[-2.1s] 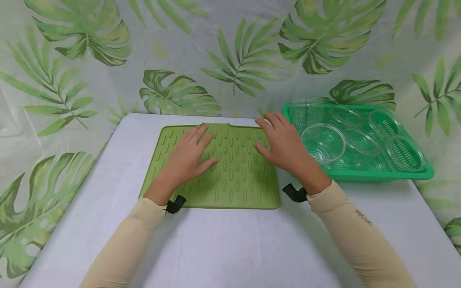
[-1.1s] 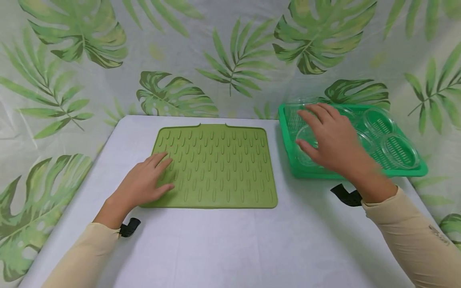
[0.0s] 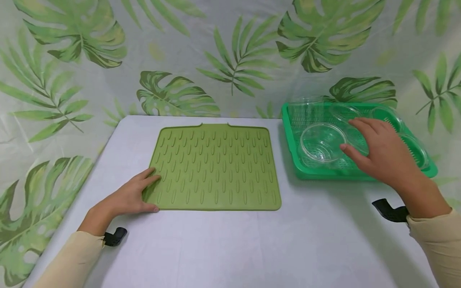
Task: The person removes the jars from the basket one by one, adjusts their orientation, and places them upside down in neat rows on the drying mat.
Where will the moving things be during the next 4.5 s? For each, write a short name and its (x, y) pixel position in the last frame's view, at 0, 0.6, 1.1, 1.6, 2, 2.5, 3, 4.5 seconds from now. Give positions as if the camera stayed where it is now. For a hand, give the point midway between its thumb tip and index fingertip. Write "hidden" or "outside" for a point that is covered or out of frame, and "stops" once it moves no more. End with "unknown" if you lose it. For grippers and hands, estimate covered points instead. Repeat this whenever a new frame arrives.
clear plastic jar: (320, 148) (320, 148) (320, 148) (320, 148) (320, 147) (320, 144) (326, 136) (329, 114)
right hand: (345, 135) (340, 140) (335, 147) (331, 144) (326, 145) (325, 143) (332, 133) (335, 101)

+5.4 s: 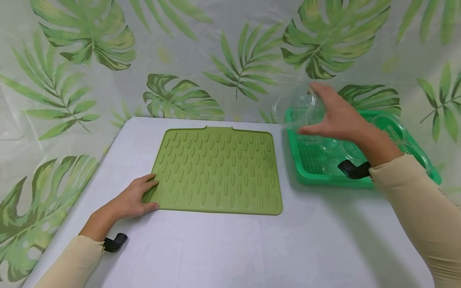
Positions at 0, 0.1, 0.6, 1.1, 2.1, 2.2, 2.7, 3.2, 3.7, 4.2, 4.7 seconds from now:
clear plastic jar: (301, 108) (293, 110) (275, 120) (273, 124) (272, 130) (271, 130) (270, 131) (266, 130) (262, 129) (257, 131) (250, 137)
right hand: (304, 107) (296, 110) (274, 118) (270, 124) (267, 129) (268, 129) (265, 131) (263, 130) (259, 130) (253, 132) (247, 137)

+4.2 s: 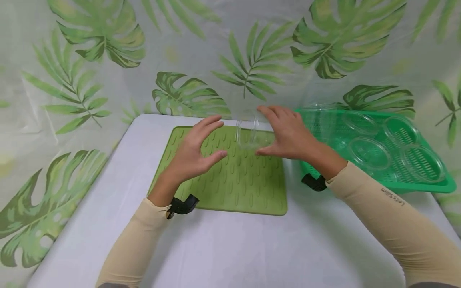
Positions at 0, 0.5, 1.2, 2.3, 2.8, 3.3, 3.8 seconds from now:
clear plastic jar: (264, 130) (257, 136) (249, 141) (244, 146) (245, 150) (246, 150) (249, 146)
left hand: (228, 138) (240, 140) (240, 140) (238, 146) (240, 149) (238, 149) (235, 147)
right hand: (260, 131) (254, 137) (246, 140) (243, 148) (246, 151) (251, 151) (258, 147)

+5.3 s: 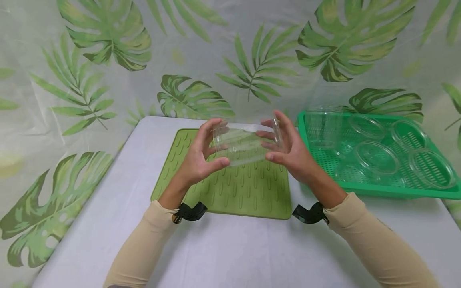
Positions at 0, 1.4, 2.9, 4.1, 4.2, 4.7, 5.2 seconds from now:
clear plastic jar: (248, 143) (248, 137) (262, 140) (262, 146) (261, 145) (255, 145) (245, 142)
left hand: (228, 138) (228, 134) (184, 175) (175, 190) (175, 190) unknown
right hand: (271, 129) (275, 124) (276, 128) (271, 134) (270, 133) (264, 134) (254, 133)

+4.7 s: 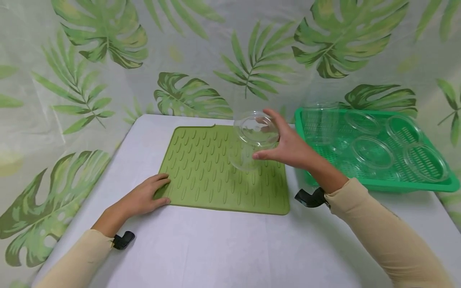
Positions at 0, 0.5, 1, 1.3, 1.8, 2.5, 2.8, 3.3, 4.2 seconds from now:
clear plastic jar: (253, 142) (243, 139) (228, 135) (220, 133) (211, 130) (197, 132) (195, 129) (191, 124) (186, 126)
right hand: (261, 131) (251, 130) (233, 125) (226, 125) (218, 120) (205, 122) (202, 120) (199, 116) (194, 119)

